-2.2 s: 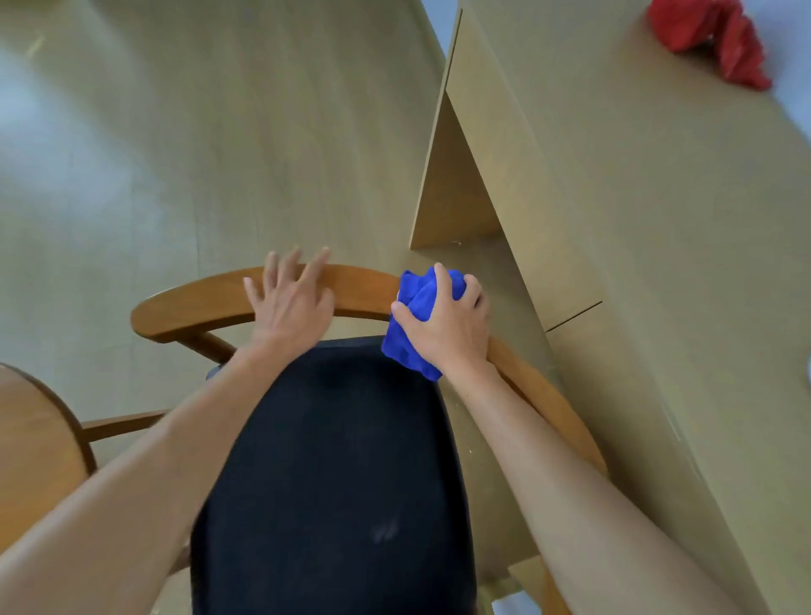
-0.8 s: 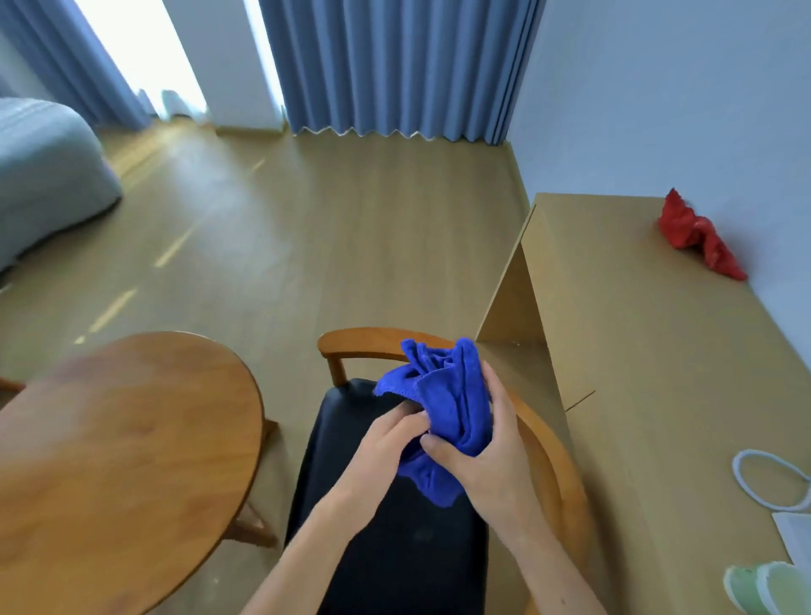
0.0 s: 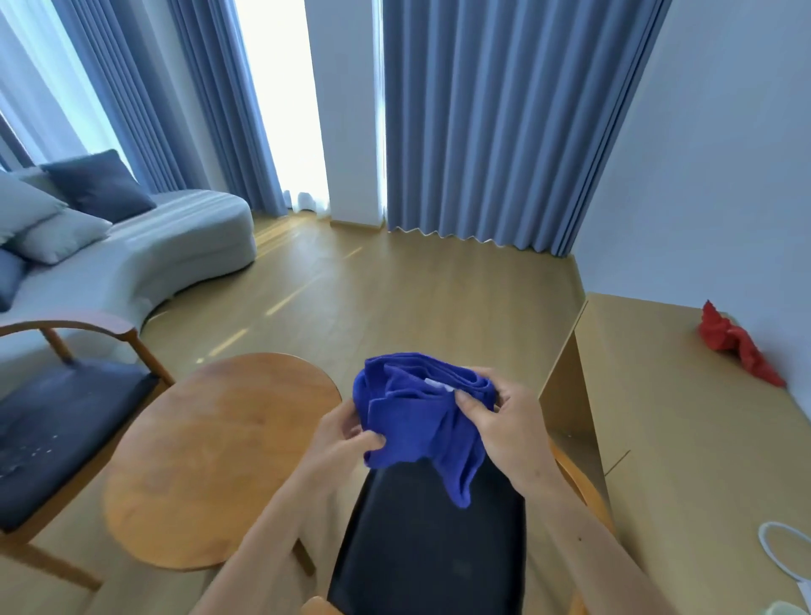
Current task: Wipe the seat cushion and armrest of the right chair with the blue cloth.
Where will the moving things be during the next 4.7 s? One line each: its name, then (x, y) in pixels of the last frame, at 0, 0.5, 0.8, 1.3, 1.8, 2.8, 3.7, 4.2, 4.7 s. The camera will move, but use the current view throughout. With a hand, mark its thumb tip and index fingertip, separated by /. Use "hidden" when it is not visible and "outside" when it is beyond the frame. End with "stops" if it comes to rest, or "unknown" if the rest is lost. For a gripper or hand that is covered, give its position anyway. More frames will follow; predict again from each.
blue cloth: (421, 416) (410, 447) (422, 442) (416, 451) (433, 434) (444, 437) (379, 428) (389, 418) (430, 439)
left hand: (388, 442)/(393, 405) (421, 399)/(429, 380) (428, 392)/(443, 384) (426, 383)/(440, 388) (433, 362)/(439, 368) (427, 342)/(440, 348) (380, 338)/(391, 344) (416, 328)/(430, 323) (402, 431)/(402, 436)
right hand: (456, 390)/(450, 373) (438, 390)/(427, 378) (442, 397)/(438, 371) (454, 406)/(443, 384) (460, 359)/(448, 359) (446, 376)/(450, 363) (411, 391)/(408, 359) (421, 355)/(420, 369) (458, 346)/(457, 351)

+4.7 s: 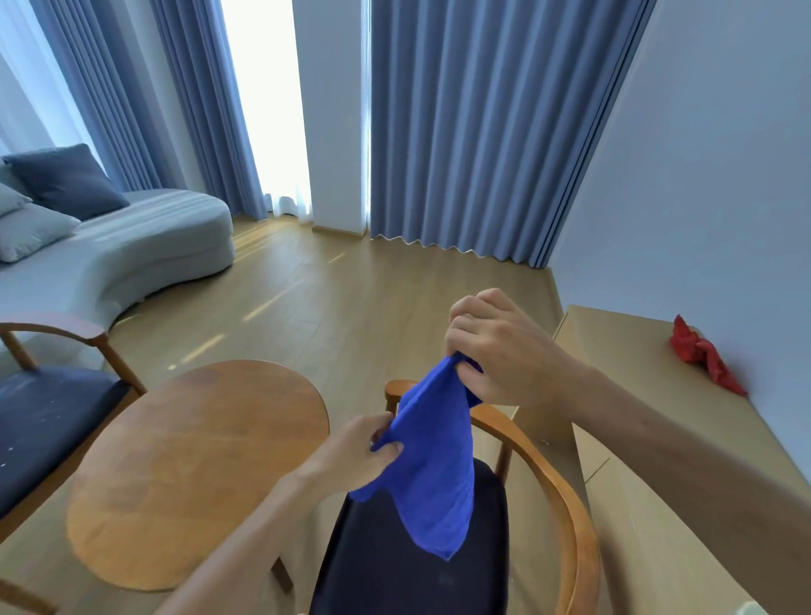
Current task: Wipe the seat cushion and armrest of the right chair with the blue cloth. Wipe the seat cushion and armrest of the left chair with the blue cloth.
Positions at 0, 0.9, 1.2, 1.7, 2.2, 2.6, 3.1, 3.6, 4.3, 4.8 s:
blue cloth: (431, 450) (420, 466) (410, 475) (417, 472) (401, 461) (430, 458) (427, 438) (438, 413) (414, 408) (293, 454)
left hand: (401, 442)/(400, 446) (375, 403)/(376, 424) (374, 415)/(370, 436) (384, 419)/(400, 440) (387, 407)/(400, 419) (414, 433)/(423, 424) (414, 386)/(404, 390) (426, 421)/(423, 380) (417, 393)/(401, 357) (273, 482)/(263, 450)
right hand: (461, 357)/(460, 362) (467, 429)/(455, 436) (477, 420)/(460, 420) (438, 440)/(433, 438) (425, 457)/(417, 439) (469, 425)/(436, 416) (448, 401)/(442, 404) (454, 393)/(442, 385) (411, 441)/(415, 395) (326, 475)/(321, 453)

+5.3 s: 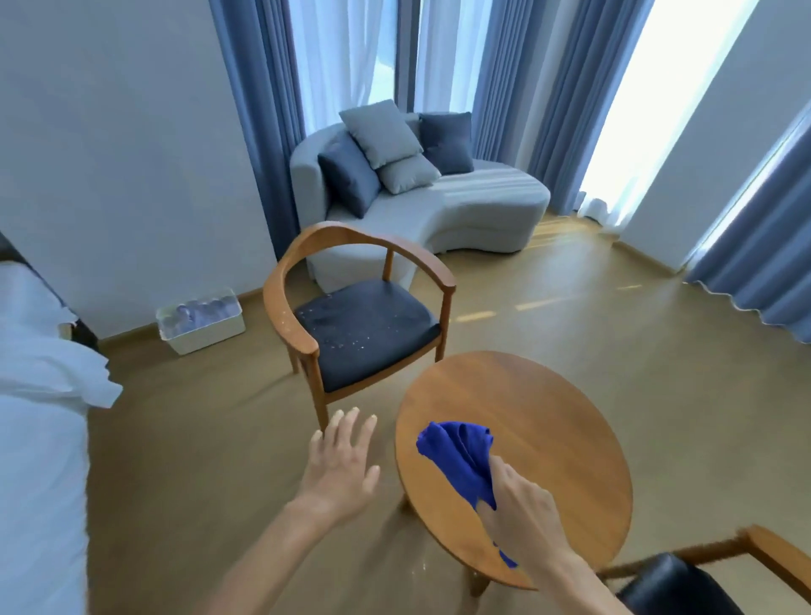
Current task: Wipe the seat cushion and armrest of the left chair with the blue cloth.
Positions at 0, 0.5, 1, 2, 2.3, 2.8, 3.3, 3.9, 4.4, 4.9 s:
blue cloth: (466, 469) (365, 364) (338, 284) (336, 265) (352, 269) (368, 278) (374, 294) (381, 293) (375, 289) (414, 322)
left hand: (378, 458)/(372, 407) (259, 371)/(258, 348) (263, 262)/(265, 250) (337, 234)/(348, 234) (360, 240)/(373, 235) (377, 246)/(389, 231) stops
right hand: (482, 506)/(485, 485) (379, 374)/(375, 340) (345, 292)/(351, 272) (334, 265)/(350, 265) (352, 270)/(364, 270) (366, 279)/(384, 274) (367, 293)/(377, 286) (382, 294)/(384, 283) (372, 291)/(380, 281) (416, 320)/(430, 314)

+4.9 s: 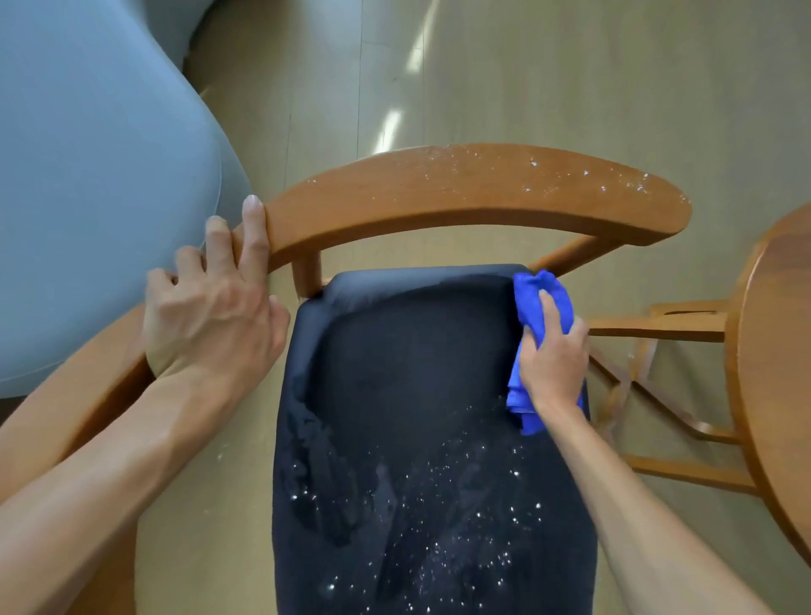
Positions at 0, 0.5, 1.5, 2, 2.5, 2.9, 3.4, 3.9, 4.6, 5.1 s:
blue cloth: (539, 345) (375, 372) (373, 405) (348, 490) (319, 457) (477, 350) (508, 382) (482, 520) (545, 439) (517, 422)
left hand: (259, 300)/(234, 209) (257, 305)/(232, 216) (260, 305)/(240, 211) (259, 302)/(242, 210) (260, 303)/(243, 213) (258, 301)/(235, 211) (259, 294)/(238, 202) (257, 297)/(246, 206) (433, 420)/(415, 334) (428, 463)/(410, 369)
right hand: (530, 331)/(544, 293) (376, 361)/(350, 335) (346, 419)/(364, 366) (339, 511)/(323, 465) (311, 466)/(289, 433) (461, 344)/(469, 304) (496, 379)/(501, 339) (492, 511)/(463, 496) (533, 446)/(546, 399) (508, 432)/(511, 392)

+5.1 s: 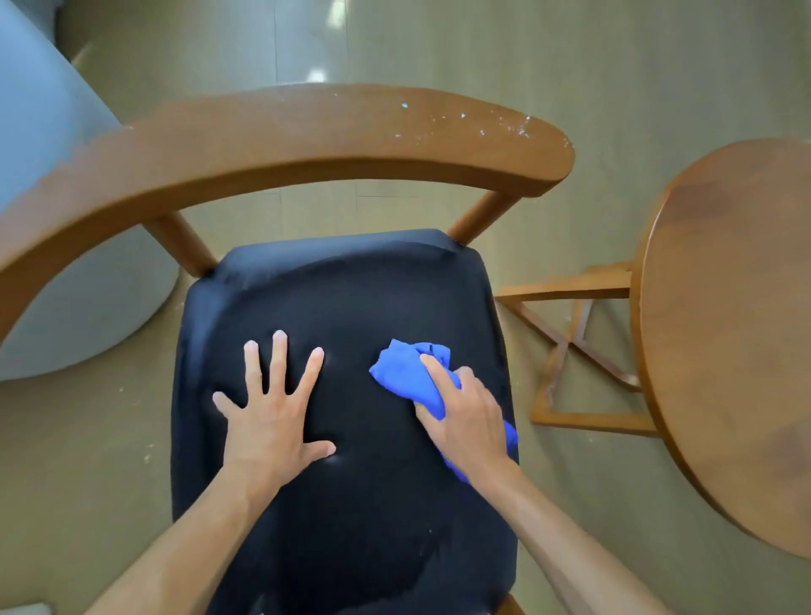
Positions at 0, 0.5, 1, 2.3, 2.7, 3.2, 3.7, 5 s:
blue cloth: (431, 391) (337, 290) (399, 277) (433, 351) (409, 501) (332, 566) (302, 599) (504, 489)
left hand: (341, 442)/(314, 345) (338, 439)/(311, 346) (300, 502)/(271, 392) (302, 475)/(272, 382) (299, 479)/(272, 389) (208, 509)/(246, 430) (227, 504)/(248, 427) (312, 487)/(252, 448)
right hand: (422, 402)/(424, 361) (313, 303)/(340, 269) (381, 268)/(406, 238) (425, 367)/(428, 325) (420, 503)/(389, 483) (333, 593)/(310, 546) outside (519, 507)/(487, 474)

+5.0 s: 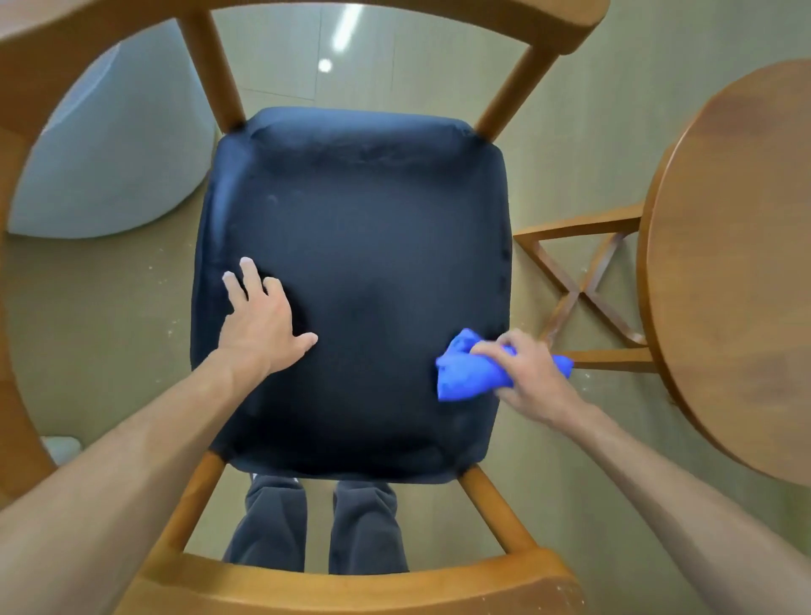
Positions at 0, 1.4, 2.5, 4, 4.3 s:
blue cloth: (488, 368) (402, 144) (267, 265) (243, 294) (245, 215)
left hand: (314, 333)/(264, 291) (309, 321)/(287, 226) (228, 274)/(214, 249) (247, 333)/(260, 280) (257, 246)/(258, 203)
right hand: (499, 387)/(475, 351) (400, 122)/(418, 101) (249, 259)/(272, 232) (382, 261)/(394, 223) (382, 258)/(390, 222)

